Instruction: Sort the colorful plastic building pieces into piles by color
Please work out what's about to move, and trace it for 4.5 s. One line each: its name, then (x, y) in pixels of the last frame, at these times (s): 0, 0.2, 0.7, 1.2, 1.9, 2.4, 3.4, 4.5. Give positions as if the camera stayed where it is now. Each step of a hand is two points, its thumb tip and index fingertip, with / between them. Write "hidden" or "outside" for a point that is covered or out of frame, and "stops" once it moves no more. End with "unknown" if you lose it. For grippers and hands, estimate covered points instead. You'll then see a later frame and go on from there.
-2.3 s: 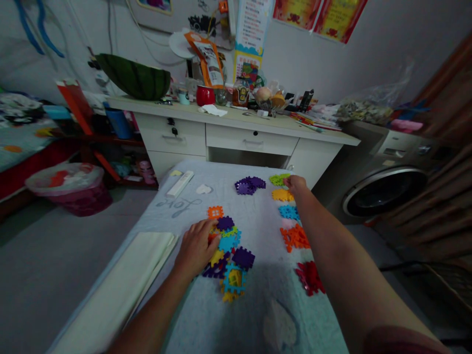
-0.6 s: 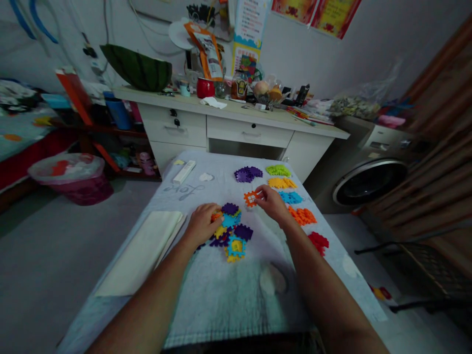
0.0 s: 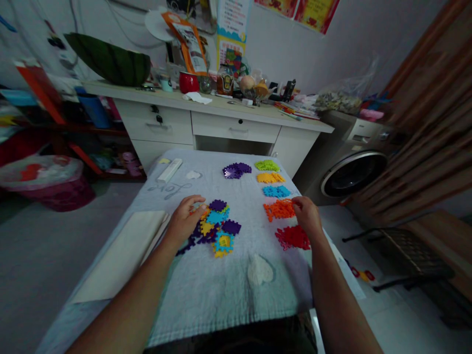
solid purple toothed piece: (218, 205) (218, 205) (218, 205) (217, 205) (237, 175) stops
solid purple toothed piece: (231, 227) (231, 227) (231, 227) (231, 227) (231, 227) (231, 227) (235, 213) (238, 204)
left hand: (204, 205)/(205, 201) (204, 206)/(204, 201) (200, 212)/(201, 208) (204, 220)/(203, 215) (208, 219)/(209, 209) (208, 225)/(205, 211) (192, 243)/(205, 209) (209, 257)/(206, 207)
right hand: (295, 205)/(290, 202) (295, 208)/(290, 206) (264, 209)/(260, 206) (217, 212)/(218, 202) (237, 180)/(240, 176) (235, 193)/(233, 188) (240, 210)/(240, 218) (241, 209)/(242, 202)

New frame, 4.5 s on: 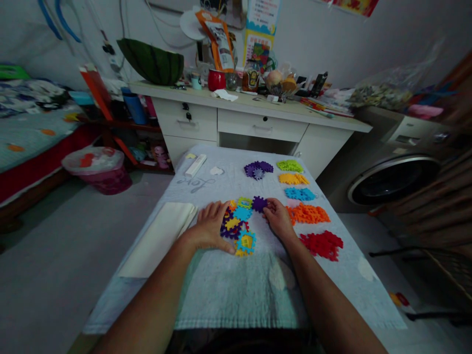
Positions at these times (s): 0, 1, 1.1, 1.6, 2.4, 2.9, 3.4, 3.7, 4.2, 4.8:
solid purple toothed piece: (260, 204) (252, 175) (251, 175) (259, 174) stops
lime green frame piece: (244, 204) (244, 204) (244, 204) (246, 197) (262, 189) (295, 176) (299, 159) (299, 158) (294, 163) hidden
blue square frame piece: (246, 242) (246, 242) (246, 242) (246, 242) (246, 242) (246, 242) (260, 222) (254, 215) (252, 216) (252, 221)
yellow square lattice piece: (246, 243) (246, 243) (246, 243) (246, 243) (246, 243) (246, 243) (259, 223) (254, 216) (253, 218) (253, 223)
solid yellow toothed piece: (232, 223) hidden hidden hidden (237, 215) stops
left hand: (231, 253)/(230, 204) (241, 225)/(234, 196) (241, 226)/(234, 196) (235, 230)/(231, 196) (238, 227)/(236, 200) (258, 258)/(258, 217) (256, 238)/(258, 220) (252, 229)/(253, 211) (250, 224)/(250, 208) (230, 201)/(232, 196)
right hand: (263, 208)/(265, 202) (249, 171)/(254, 168) (250, 171)/(254, 168) (247, 202)/(245, 196) (263, 185)/(260, 186) (297, 175)/(300, 175) (299, 166)/(302, 164) (298, 165)/(298, 163) (304, 158)/(304, 160) (291, 172)/(291, 170)

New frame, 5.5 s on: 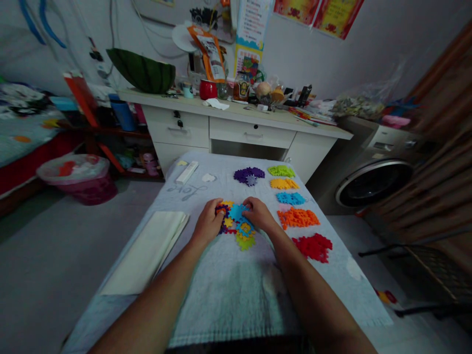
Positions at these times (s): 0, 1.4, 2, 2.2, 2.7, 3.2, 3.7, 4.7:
solid blue toothed piece: (238, 211) (288, 197) hidden hidden hidden hidden hidden hidden
blue square frame piece: (245, 227) (245, 227) (247, 227) (247, 227) (279, 194) (284, 197) hidden hidden
yellow square lattice piece: (246, 229) (246, 229) (246, 229) (246, 229) (246, 229) (246, 229) (248, 228) (288, 185)
right hand: (245, 213)/(243, 206) (298, 196)/(293, 191) (251, 230)/(251, 222) (250, 230)/(248, 222) (284, 196)/(285, 194) (292, 195)/(291, 193) (248, 235)/(248, 225) (294, 194)/(290, 191)

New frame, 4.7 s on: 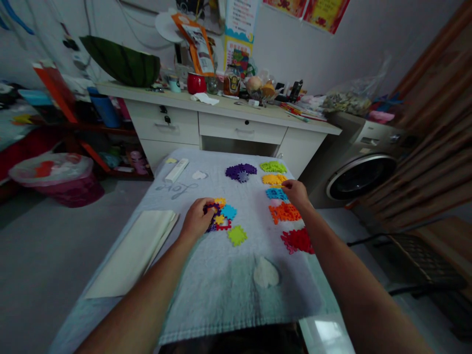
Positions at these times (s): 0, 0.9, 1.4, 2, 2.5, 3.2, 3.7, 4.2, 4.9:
solid blue toothed piece: (229, 211) (229, 211) (229, 211) (230, 211) (233, 207) (281, 191) hidden hidden hidden
solid lime green square piece: (237, 235) (237, 235) (237, 235) (237, 235) (237, 235) (237, 235) (237, 235) (237, 230) (242, 222)
right hand: (285, 189)/(281, 186) (283, 174)/(278, 171) (285, 177)/(282, 175) (230, 220)/(231, 204) (236, 214)/(236, 204) (286, 194)/(282, 185) (261, 205)/(257, 196) (232, 243)/(230, 223) (242, 227)/(238, 222)

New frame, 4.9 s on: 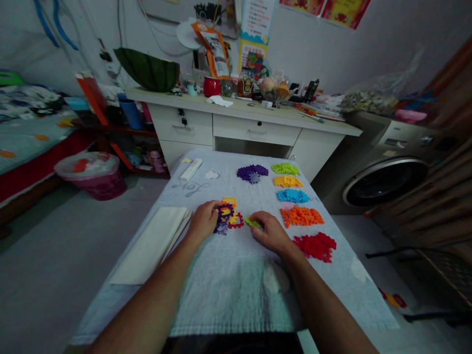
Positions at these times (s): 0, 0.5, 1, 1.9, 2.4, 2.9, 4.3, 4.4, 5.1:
solid lime green square piece: (253, 223) (256, 219) (256, 219) (253, 219) (256, 213) (295, 178) (291, 167) (291, 167) hidden
purple square frame piece: (225, 211) (228, 212) (231, 214) (234, 218) stops
right hand: (252, 228)/(249, 223) (258, 218)/(257, 206) (259, 228)/(254, 208) (254, 227)/(253, 209) (257, 220)/(257, 207) (289, 179)/(291, 175) unknown

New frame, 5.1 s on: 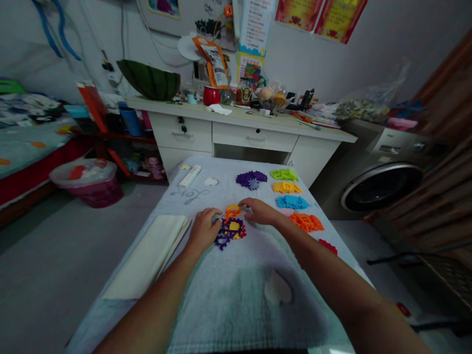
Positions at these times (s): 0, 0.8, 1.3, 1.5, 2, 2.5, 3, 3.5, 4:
yellow square lattice piece: (233, 209) (253, 212) (255, 215) (261, 205) (290, 184) hidden hidden hidden hidden
purple square frame piece: (234, 226) (236, 226) (235, 225) (235, 225) (233, 222) (233, 220) (233, 217) (250, 212) (251, 203)
left hand: (219, 220)/(223, 214) (230, 223)/(232, 218) (234, 233)/(233, 218) (233, 233)/(232, 218) (230, 228)/(229, 218) (222, 221)/(227, 210) (222, 222)/(228, 210) (224, 223)/(228, 214) (228, 222)/(232, 217)
right hand: (247, 216)/(238, 208) (255, 206)/(256, 213) (260, 222)/(251, 211) (264, 211)/(259, 200) (291, 188)/(291, 183) (269, 198)/(266, 193) (237, 223)/(234, 218) (248, 215)/(251, 204) (251, 210)/(251, 197)

